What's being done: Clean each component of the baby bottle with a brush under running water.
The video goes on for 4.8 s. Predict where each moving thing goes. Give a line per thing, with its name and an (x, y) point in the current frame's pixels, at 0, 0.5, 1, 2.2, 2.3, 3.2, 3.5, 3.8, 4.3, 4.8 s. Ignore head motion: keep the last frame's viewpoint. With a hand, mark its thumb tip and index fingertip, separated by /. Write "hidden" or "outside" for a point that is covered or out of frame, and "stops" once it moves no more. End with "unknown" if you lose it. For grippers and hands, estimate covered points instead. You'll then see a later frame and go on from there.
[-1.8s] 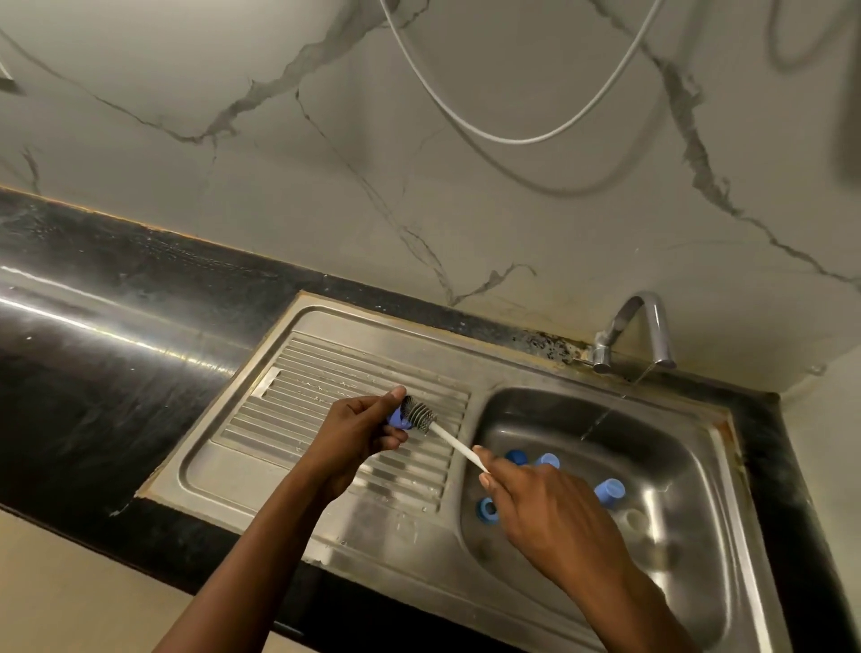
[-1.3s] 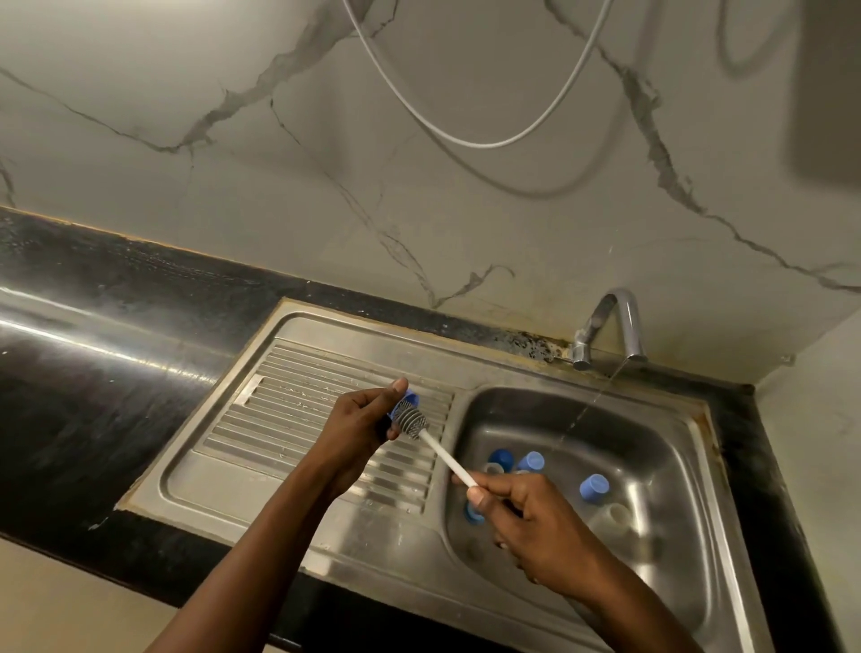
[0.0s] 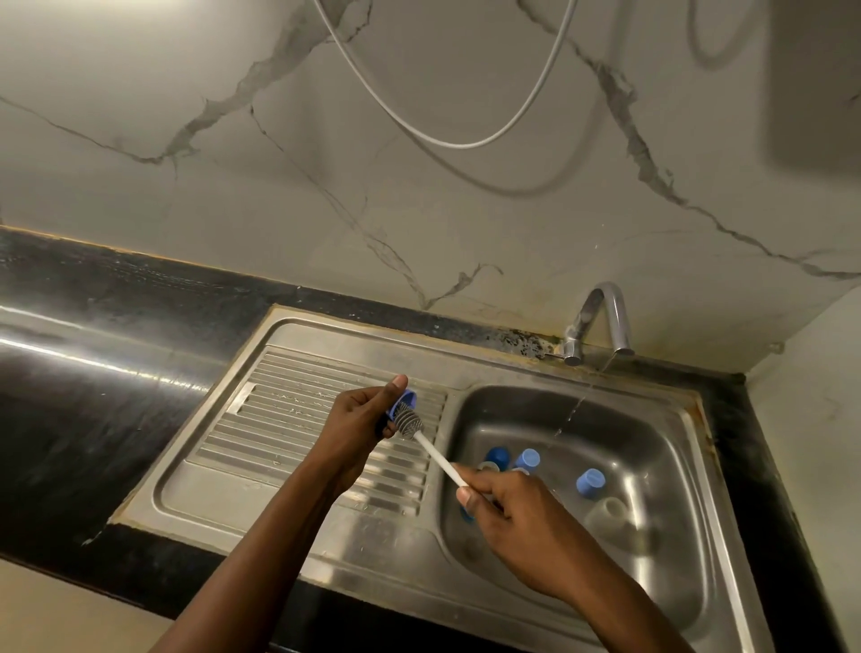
white and grey bottle brush: (471, 494) (474, 484) (485, 494) (490, 460) (492, 458) (488, 455) (478, 468) (473, 475) (476, 453) (483, 463)
blue bottle collar ring: (401, 405) (408, 406) (406, 403) (413, 391) (416, 395) (419, 389) (407, 384) (389, 379) (411, 383) (411, 377)
left hand: (398, 380)/(414, 409) (405, 379)/(421, 400) (401, 379)/(420, 400) (418, 405)/(418, 384) (422, 410)/(419, 385) (412, 390)/(416, 370) (391, 379)/(395, 375) (396, 382)/(398, 370) (404, 382)/(427, 384) (401, 372)/(425, 368)
right hand: (464, 486)/(442, 469) (465, 475)/(447, 450) (472, 466)/(450, 443) (483, 455)/(461, 439) (481, 450)/(464, 439) (476, 444)/(464, 426) (472, 459)/(461, 426) (468, 458)/(457, 426) (465, 439)/(457, 406) (477, 452)/(464, 424)

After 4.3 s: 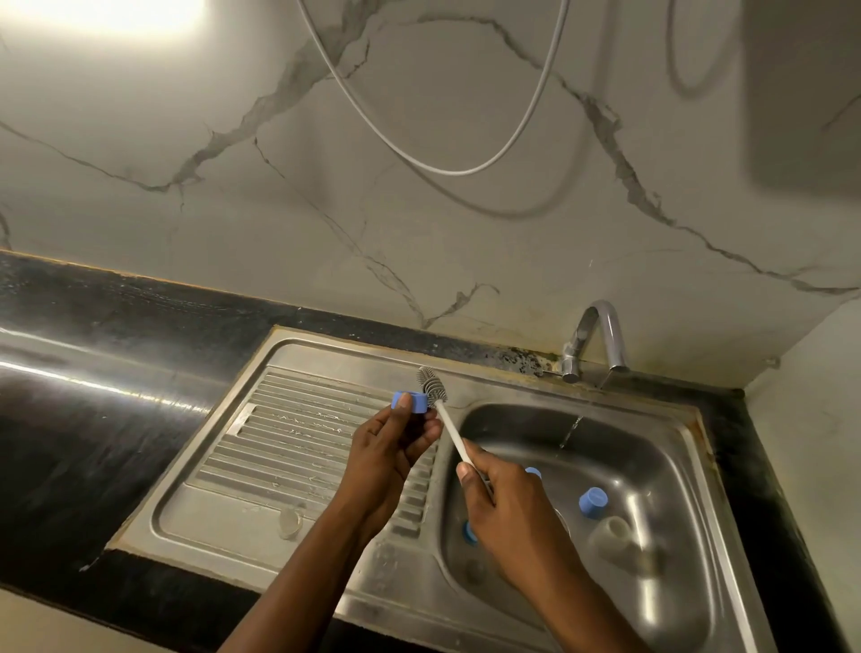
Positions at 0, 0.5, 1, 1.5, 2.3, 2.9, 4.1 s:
white and grey bottle brush: (475, 473) (482, 482) (475, 479) (480, 481) (478, 487) (481, 475) (651, 533)
blue bottle collar ring: (410, 403) (410, 397) (407, 403) (427, 417) (411, 415) (419, 415) (559, 477)
left hand: (403, 402)/(426, 404) (400, 392)/(423, 387) (398, 393)/(423, 397) (416, 407)/(440, 410) (402, 398)/(428, 408) (407, 405)/(430, 408) (544, 477)/(541, 469)
right hand: (464, 458)/(456, 426) (475, 472)/(462, 443) (475, 465)/(466, 426) (476, 469)/(468, 434) (474, 478)/(463, 440) (472, 465)/(463, 434) (637, 526)/(616, 489)

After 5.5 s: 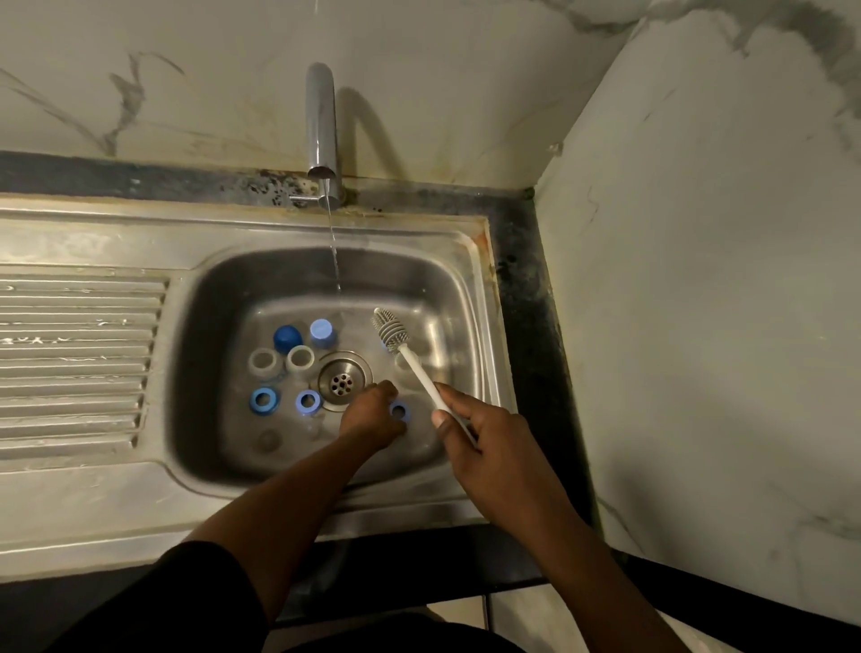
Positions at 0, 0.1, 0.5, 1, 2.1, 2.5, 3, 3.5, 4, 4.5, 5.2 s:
white and grey bottle brush: (453, 420) (444, 420) (327, 408) (79, 436) (3, 483) (64, 434) (91, 414) (60, 465) (109, 411) (29, 483) (123, 412)
blue bottle collar ring: (397, 412) (398, 413) (377, 423) (341, 441) stops
left hand: (404, 423)/(395, 399) (404, 420)/(391, 392) (305, 398)/(295, 390) (2, 450)/outside outside outside outside outside outside outside outside
right hand: (437, 411)/(425, 375) (428, 409)/(410, 382) (316, 408)/(292, 385) (49, 431)/(27, 393) outside (59, 427)/(20, 367) (70, 397)/(41, 345) (7, 441)/outside (116, 419)/(43, 352) outside (104, 434)/(83, 388)

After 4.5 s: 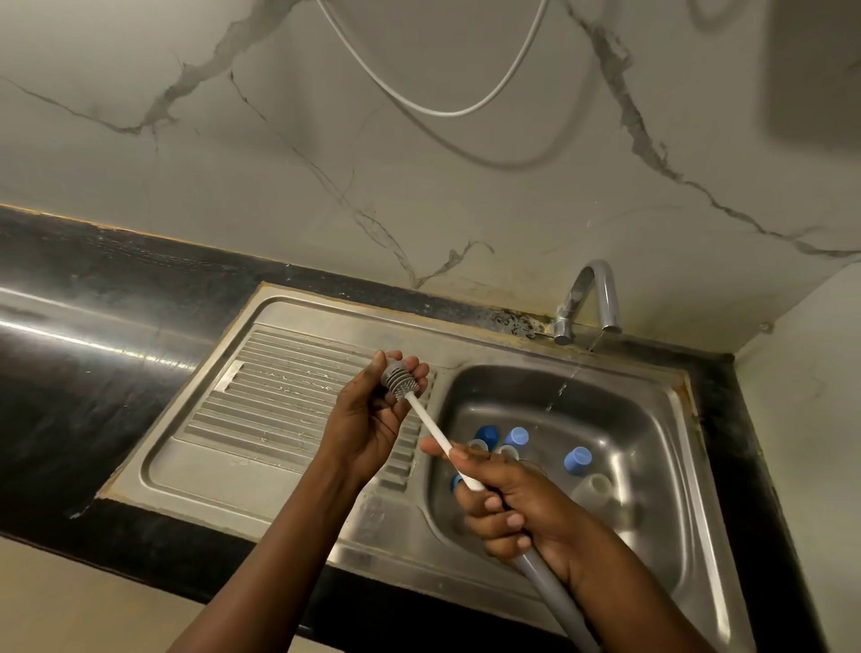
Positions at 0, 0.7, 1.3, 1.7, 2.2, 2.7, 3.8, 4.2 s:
white and grey bottle brush: (474, 482) (479, 457) (475, 488) (476, 456) (478, 489) (494, 475) (473, 481) (484, 470)
clear bottle nipple: (393, 374) (399, 384) (395, 374) (392, 388) (394, 377) (394, 376) (389, 377) (408, 390)
left hand: (384, 360)/(406, 359) (392, 368)/(402, 377) (389, 359)/(404, 362) (384, 375)/(393, 385) (381, 365)/(399, 366) (388, 370)/(392, 366) (380, 365)/(396, 366) (397, 377)/(413, 387)
right hand: (454, 450)/(422, 444) (468, 468)/(458, 434) (452, 459)/(426, 454) (478, 460)/(458, 423) (458, 462)/(431, 456) (476, 439)/(455, 424) (454, 452)/(432, 452) (460, 437)/(442, 436)

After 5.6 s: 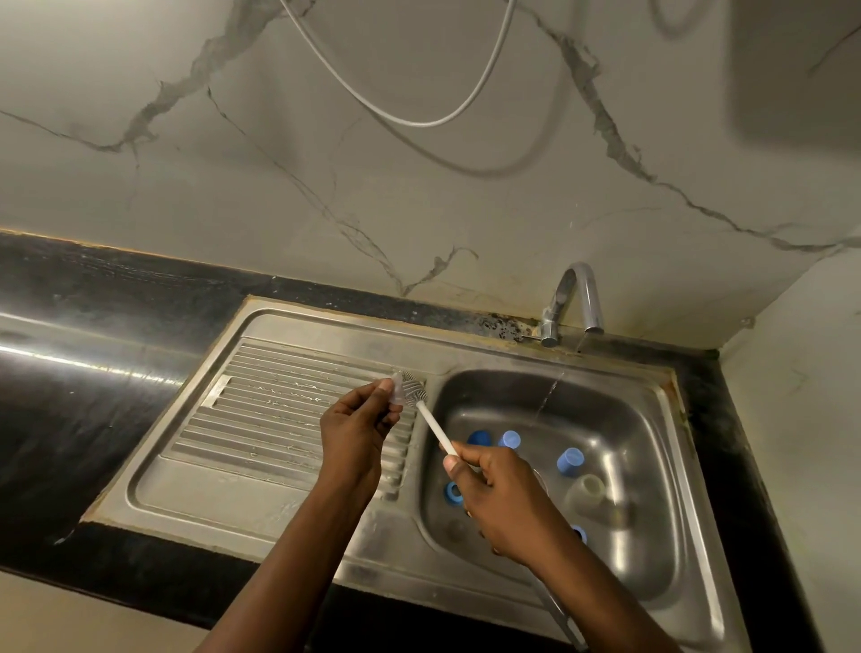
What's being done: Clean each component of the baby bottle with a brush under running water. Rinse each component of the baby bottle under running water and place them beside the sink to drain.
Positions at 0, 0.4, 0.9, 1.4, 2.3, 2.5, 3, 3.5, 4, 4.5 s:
white and grey bottle brush: (472, 481) (482, 489) (517, 483) (624, 517) (692, 556) (694, 549) (751, 512) (744, 510) (746, 503) (741, 516)
clear bottle nipple: (402, 390) (405, 399) (443, 412) (537, 490) (553, 559) (556, 562) stops
left hand: (387, 390)/(391, 386) (396, 395)/(401, 392) (436, 413)/(437, 400) (534, 484)/(536, 484) (556, 569)/(557, 554) (558, 567)/(556, 548) (598, 504)/(593, 497) (614, 497)/(611, 491) (543, 424)/(547, 432) (528, 363)/(536, 355)
right hand: (452, 452)/(434, 448) (458, 458)/(445, 461) (500, 452)/(488, 469) (613, 492)/(595, 473) (680, 537)/(667, 527) (682, 530)/(672, 533) (749, 498)/(754, 511) (739, 489)/(748, 494) (723, 483)/(732, 475) (570, 452)/(569, 446)

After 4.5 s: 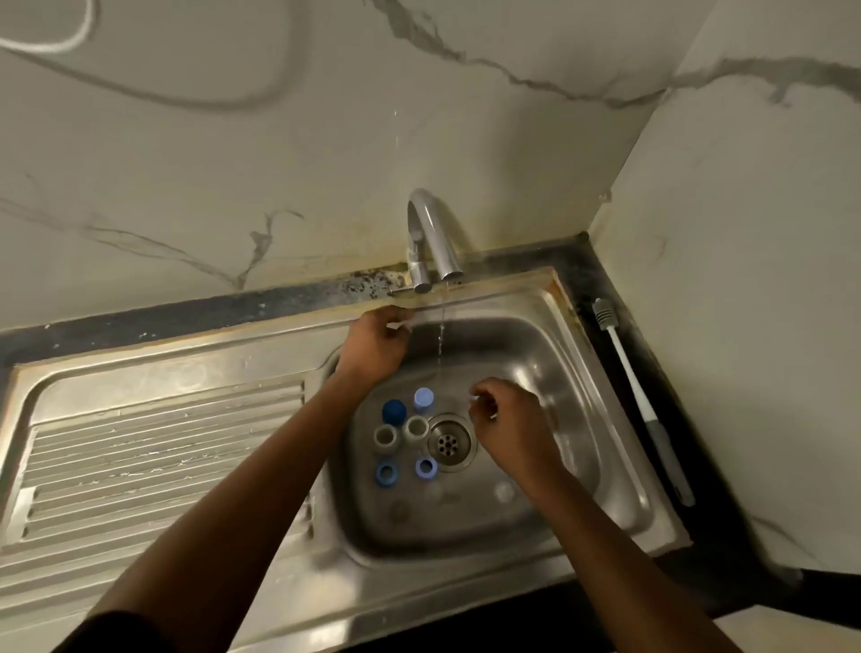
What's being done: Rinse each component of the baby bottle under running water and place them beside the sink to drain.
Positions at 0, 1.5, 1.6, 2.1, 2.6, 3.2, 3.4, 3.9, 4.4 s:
translucent baby bottle: (416, 431) (434, 320) (433, 319) (451, 301) (441, 311) (443, 309) (442, 308) (442, 308) (443, 316)
left hand: (403, 327)/(411, 312) (424, 330)/(410, 322) (422, 322)/(419, 310) (443, 301)/(436, 280) (438, 313)/(431, 301) (428, 304)/(431, 286) (435, 310)/(425, 288) (427, 311)/(437, 310) (418, 314)/(440, 313)
right hand: (476, 405)/(473, 398) (448, 290)/(447, 289) (444, 291)/(441, 290) (464, 279)/(437, 301) (434, 290)/(432, 287) (450, 282)/(441, 302) (451, 280)/(440, 306) (447, 288)/(444, 281) (436, 300)/(436, 285)

